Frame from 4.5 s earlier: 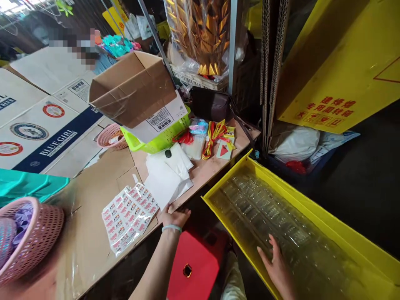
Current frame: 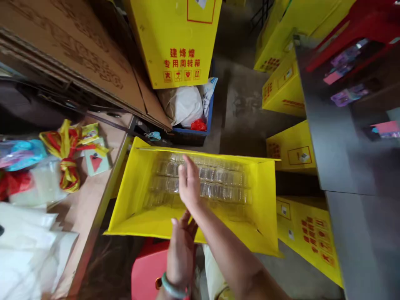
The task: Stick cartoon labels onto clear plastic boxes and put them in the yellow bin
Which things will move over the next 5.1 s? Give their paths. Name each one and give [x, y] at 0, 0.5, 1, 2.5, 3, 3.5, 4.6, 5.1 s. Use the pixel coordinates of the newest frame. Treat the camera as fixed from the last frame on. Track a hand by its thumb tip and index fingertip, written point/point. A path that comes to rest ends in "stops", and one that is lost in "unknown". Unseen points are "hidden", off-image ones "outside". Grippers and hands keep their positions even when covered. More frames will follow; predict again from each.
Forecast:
stack of clear plastic boxes: hidden hidden [194, 174] outside outside outside stops
stack of clear plastic boxes: hidden hidden hidden hidden hidden hidden [196, 185] [205, 176]
left hand: [181, 216]/[196, 205] [167, 190]/[168, 176] [167, 175]/[174, 159] unknown
right hand: [179, 172]/[181, 157] [207, 177]/[206, 166] [204, 178]/[201, 163] unknown

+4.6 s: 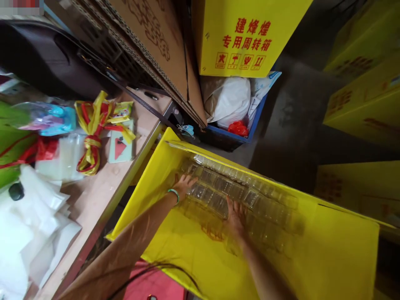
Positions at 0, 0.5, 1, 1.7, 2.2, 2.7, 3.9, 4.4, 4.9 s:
stack of clear plastic boxes: [216, 196] [227, 218] outside outside outside stops
stack of clear plastic boxes: hidden hidden hidden hidden hidden hidden [250, 222] [250, 222] outside
left hand: [186, 193]/[196, 178] [175, 216]/[196, 199] unknown

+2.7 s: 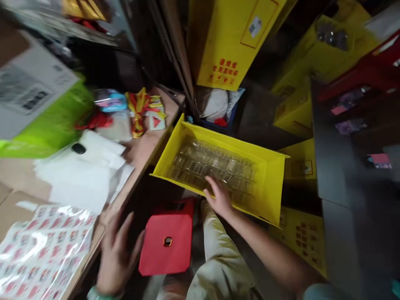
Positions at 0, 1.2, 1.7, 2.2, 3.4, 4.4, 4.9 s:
stack of clear plastic boxes: hidden [231, 184] [232, 172] outside hidden hidden outside
stack of clear plastic boxes: hidden hidden hidden hidden hidden [242, 168] [160, 275]
left hand: [141, 234]/[133, 214] [226, 184]/[231, 170] [222, 171]/[225, 163] unknown
right hand: [208, 190]/[206, 176] [246, 186]/[250, 177] unknown

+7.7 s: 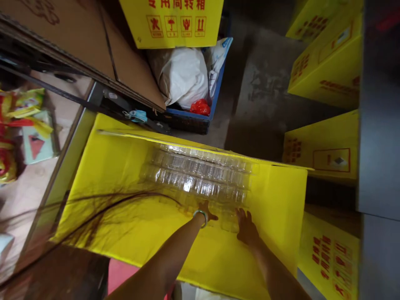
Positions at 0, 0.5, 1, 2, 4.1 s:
stack of clear plastic boxes: [224, 217] [213, 220] hidden hidden hidden
left hand: [220, 219]/[209, 202] [207, 215]/[196, 192] unknown
right hand: [245, 234]/[236, 209] [241, 221]/[231, 201] unknown

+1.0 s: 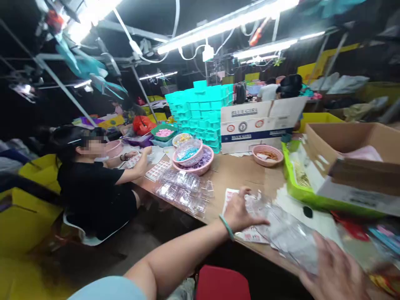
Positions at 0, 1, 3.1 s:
stack of clear plastic boxes: [284, 233] [177, 145] hidden
left hand: [271, 224]/[252, 190] [180, 153]/[167, 149] outside
right hand: [306, 259]/[313, 234] [190, 140]/[183, 138] unknown

